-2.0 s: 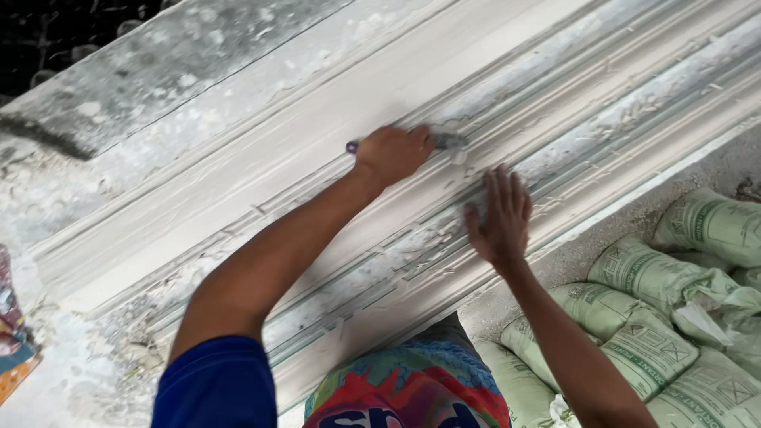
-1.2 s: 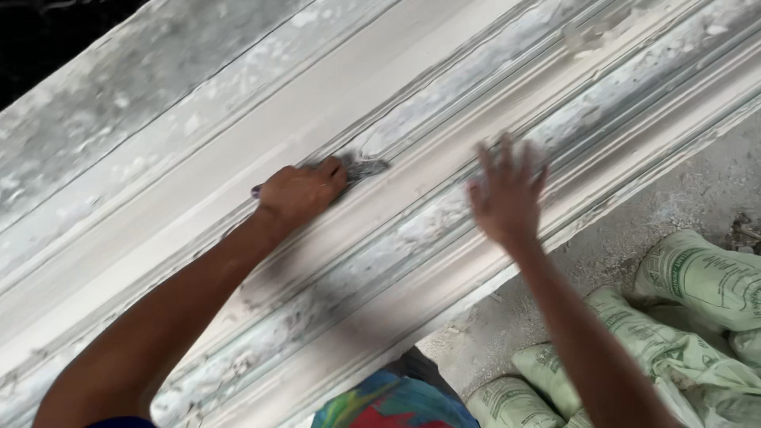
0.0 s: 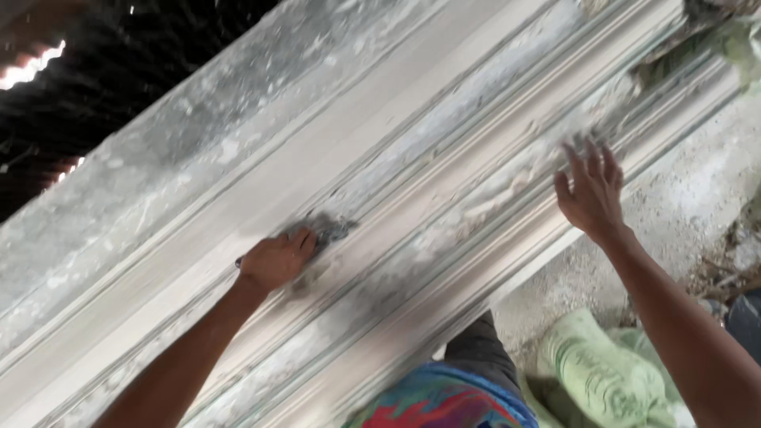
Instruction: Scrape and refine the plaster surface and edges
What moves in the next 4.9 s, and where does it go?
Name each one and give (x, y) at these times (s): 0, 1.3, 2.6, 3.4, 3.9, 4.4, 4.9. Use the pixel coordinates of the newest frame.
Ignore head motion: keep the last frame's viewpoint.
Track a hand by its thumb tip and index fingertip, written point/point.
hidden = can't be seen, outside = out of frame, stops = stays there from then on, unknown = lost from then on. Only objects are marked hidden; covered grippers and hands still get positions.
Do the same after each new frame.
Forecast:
putty knife with purple handle: (304, 241) (548, 211) (641, 167) (522, 270) (544, 240) (626, 177) (589, 212)
left hand: (298, 253)/(310, 237) (564, 232)/(542, 218) (631, 179)/(642, 163) (522, 293)/(517, 280) (537, 259)/(543, 242) (609, 202)/(615, 186) (588, 234)/(577, 222)
right hand: (556, 174)/(562, 140) (616, 102)/(614, 72) (676, 190)/(664, 176) (659, 149)/(636, 142) (667, 146)/(642, 140) (690, 144)/(655, 141) (737, 126)/(695, 122)

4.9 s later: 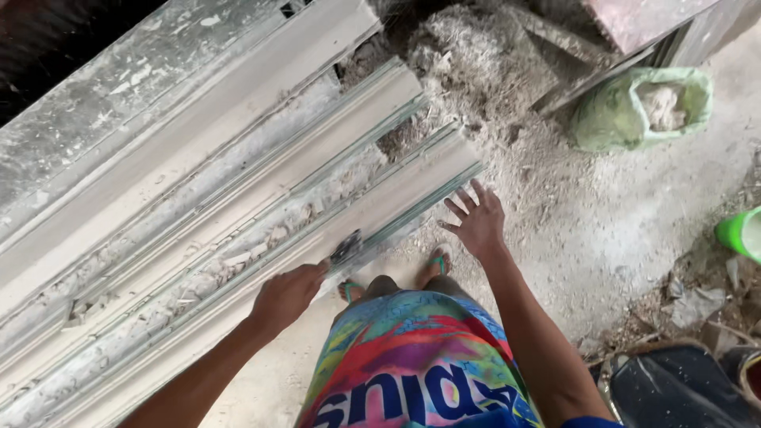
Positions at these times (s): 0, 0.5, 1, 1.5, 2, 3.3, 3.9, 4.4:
putty knife with purple handle: (333, 259) (438, 199) (427, 228) (317, 303) (299, 310) (277, 318) (277, 323) (233, 352)
left hand: (320, 279)/(324, 267) (420, 216)/(433, 207) (435, 252)/(430, 240) (305, 333)/(283, 327) (284, 316)/(290, 315) (258, 331)/(255, 325) (263, 332)/(255, 328) (219, 361)/(212, 355)
right hand: (490, 188)/(472, 180) (505, 178)/(474, 175) (491, 206)/(483, 188) (334, 309)/(319, 291) (310, 318)/(298, 305) (290, 320)/(282, 312) (297, 324)/(290, 313) (243, 354)/(238, 345)

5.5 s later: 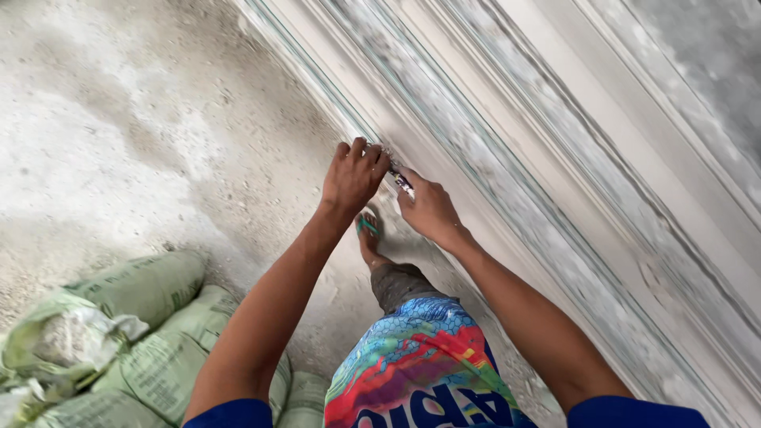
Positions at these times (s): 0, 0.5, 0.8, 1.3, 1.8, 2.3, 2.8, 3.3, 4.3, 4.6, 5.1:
putty knife with purple handle: (396, 175) outside outside outside outside outside outside outside outside outside outside
left hand: (377, 165)/(381, 161) outside outside outside outside outside outside outside outside outside outside
right hand: (396, 193)/(394, 174) outside outside outside outside outside outside (274, 33)/(314, 87) (345, 98)/(379, 159) (351, 105)/(386, 150) (350, 101)/(383, 150)

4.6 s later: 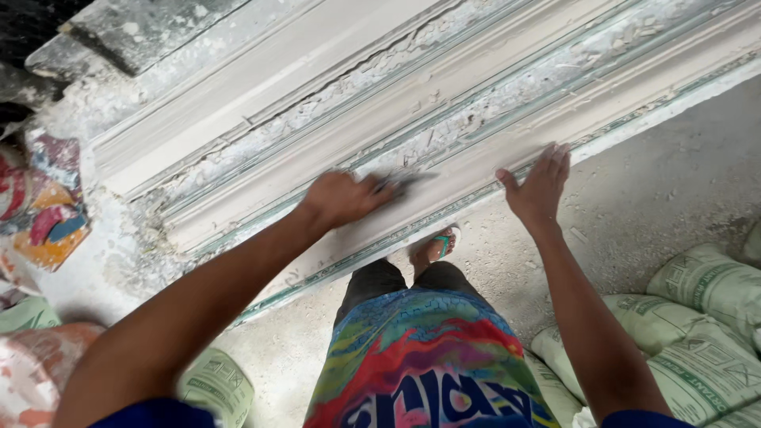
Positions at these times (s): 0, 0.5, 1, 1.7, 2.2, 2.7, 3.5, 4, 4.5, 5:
putty knife with purple handle: (386, 187) (335, 221) (429, 158) (556, 108) (710, 34) (597, 69) (717, 23) outside outside outside
left hand: (359, 194)/(396, 189) (308, 239)/(341, 228) (416, 169)/(425, 162) (572, 102)/(542, 114) (689, 57)/(684, 59) (592, 83)/(585, 73) (689, 38)/(718, 26) outside outside outside
right hand: (496, 171)/(553, 146) (500, 170)/(553, 148) (538, 152)/(602, 124) (531, 155)/(595, 125) (545, 157)/(599, 126) outside outside outside outside outside

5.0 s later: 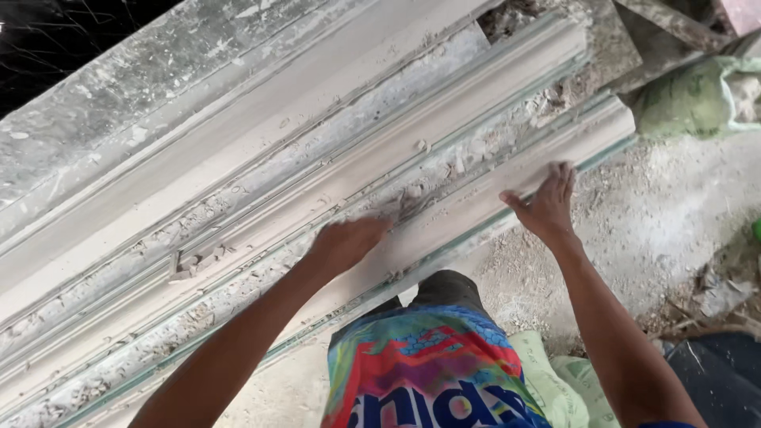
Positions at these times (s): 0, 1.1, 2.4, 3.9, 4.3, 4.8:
putty knife with purple handle: (390, 218) (368, 252) (528, 141) outside outside outside
left hand: (375, 234)/(386, 225) (336, 274)/(365, 263) (518, 153)/(521, 145) outside outside outside
right hand: (500, 196)/(550, 166) (498, 197)/(551, 168) (576, 160)/(616, 132) outside outside outside

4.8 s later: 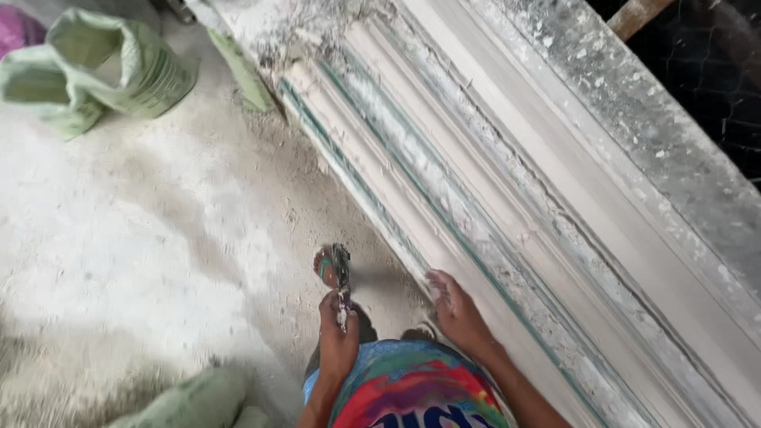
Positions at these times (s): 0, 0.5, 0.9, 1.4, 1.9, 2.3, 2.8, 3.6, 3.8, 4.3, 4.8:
putty knife with purple handle: (342, 289) (353, 140) (413, 157) (463, 139) (385, 36) (445, 87) outside (475, 116) (451, 84) (487, 161) (474, 129)
left hand: (351, 313)/(338, 291) (348, 155)/(355, 155) (399, 149)/(402, 146) (447, 133)/(453, 134) (367, 25)/(372, 27) (416, 48)/(434, 34) (362, 8)/(364, 11) (466, 106)/(464, 118) (437, 77)/(448, 89) (464, 149)/(477, 165) (459, 120)/(463, 129)
right hand: (435, 294)/(428, 272) (380, 198)/(383, 182) (415, 176)/(421, 161) (462, 138)/(467, 132) (385, 25)/(389, 30) (448, 88)/(446, 95) (344, 11)/(375, 19) (501, 227)/(528, 241) (496, 236)/(525, 240) stops

